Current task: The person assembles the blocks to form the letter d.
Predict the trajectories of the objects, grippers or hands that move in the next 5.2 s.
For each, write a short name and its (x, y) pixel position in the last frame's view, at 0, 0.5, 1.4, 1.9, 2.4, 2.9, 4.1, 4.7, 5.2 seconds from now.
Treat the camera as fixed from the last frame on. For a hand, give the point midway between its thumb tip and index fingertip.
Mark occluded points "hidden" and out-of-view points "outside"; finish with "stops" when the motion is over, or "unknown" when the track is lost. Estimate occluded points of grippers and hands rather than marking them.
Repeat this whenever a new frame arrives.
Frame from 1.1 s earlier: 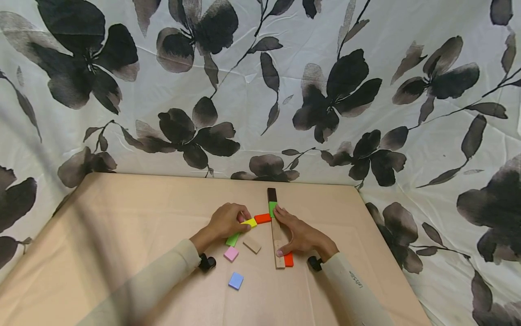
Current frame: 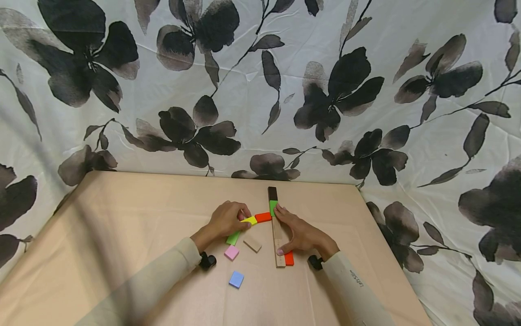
light green rectangular block: (233, 238) (233, 238) (236, 231) (227, 227) (215, 221) (223, 225) (237, 236) stops
short plain wooden block: (252, 244) (252, 244) (247, 249) (231, 243) (215, 235) (209, 247) stops
left hand: (248, 224) (247, 223) (239, 236) (223, 230) (213, 224) (224, 227) (236, 235) (237, 234) (241, 225)

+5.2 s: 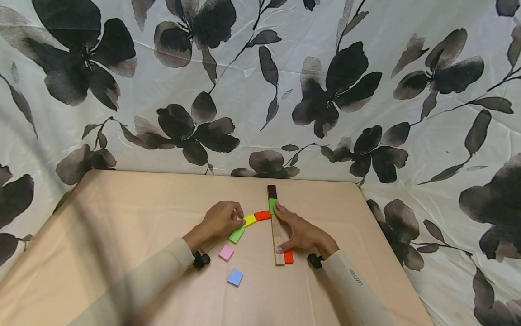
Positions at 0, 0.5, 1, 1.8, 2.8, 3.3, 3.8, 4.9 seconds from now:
left hand: (241, 222) (241, 223) (241, 224) (234, 234) (235, 230) (241, 225) (243, 224) (245, 224)

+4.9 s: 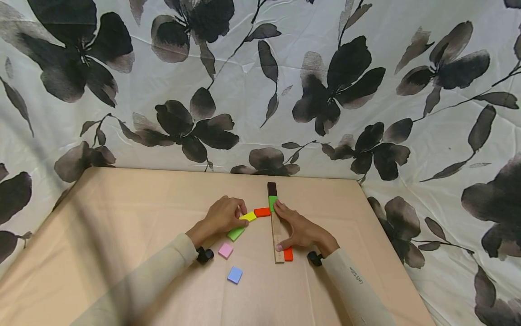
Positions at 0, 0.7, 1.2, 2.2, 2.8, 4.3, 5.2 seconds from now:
short plain wooden block: (207, 243) (207, 243) (207, 243) (207, 243) (207, 243) (229, 259) (233, 265)
pink square block: (225, 250) (225, 250) (225, 250) (225, 250) (225, 250) (240, 255) (249, 265)
left hand: (244, 221) (234, 233) (232, 231) (231, 230) (213, 229) (228, 257) (236, 262)

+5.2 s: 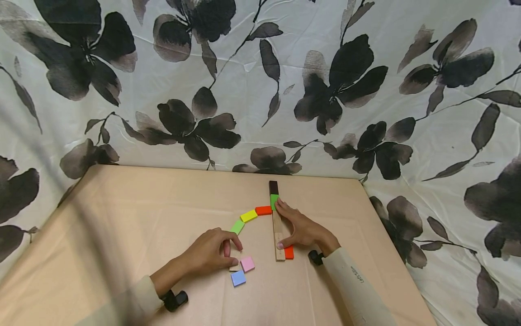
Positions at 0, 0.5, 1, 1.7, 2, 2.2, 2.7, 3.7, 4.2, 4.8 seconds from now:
short plain wooden block: (234, 263) (235, 262) (237, 254) (238, 251) (240, 248) (240, 246) (240, 247) (243, 244) stops
left hand: (237, 259) (236, 259) (234, 251) (236, 248) (237, 245) (237, 244) (236, 242) (238, 243) (236, 242) (209, 215)

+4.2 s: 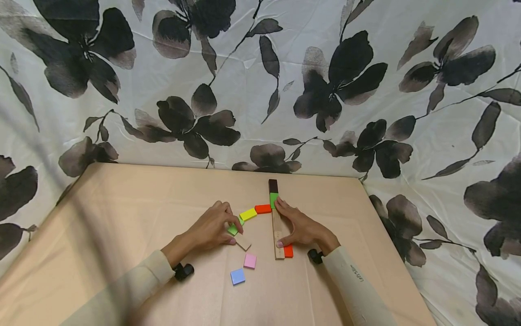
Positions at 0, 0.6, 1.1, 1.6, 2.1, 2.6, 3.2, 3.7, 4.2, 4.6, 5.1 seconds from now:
blue square block: (238, 276) (238, 276) (238, 276) (238, 276) (242, 276) (245, 274) (249, 273) hidden hidden hidden hidden
red rectangular block: (288, 252) (288, 252) (288, 252) (288, 252) (288, 252) (288, 252) (288, 252) (290, 248) (290, 248) (290, 258) (287, 265)
left hand: (236, 239) (209, 213) (210, 226) (234, 266) (239, 272) (243, 266) (248, 263) (281, 267) (284, 267) (283, 275) (280, 276)

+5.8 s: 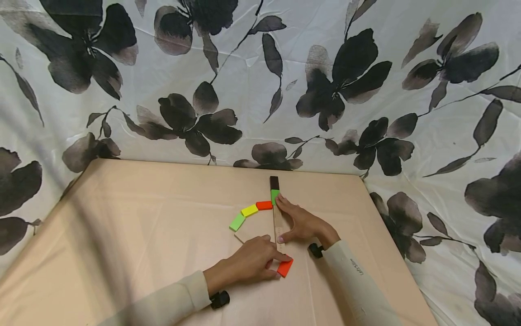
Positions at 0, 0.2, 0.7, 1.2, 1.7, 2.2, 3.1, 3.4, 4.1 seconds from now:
red rectangular block: (285, 267) (285, 266) (285, 267) (268, 273) (264, 270) (263, 266) stops
left hand: (284, 271) (280, 274) (279, 277) (268, 273) (263, 263) (261, 258) (258, 256) (256, 254) (253, 253)

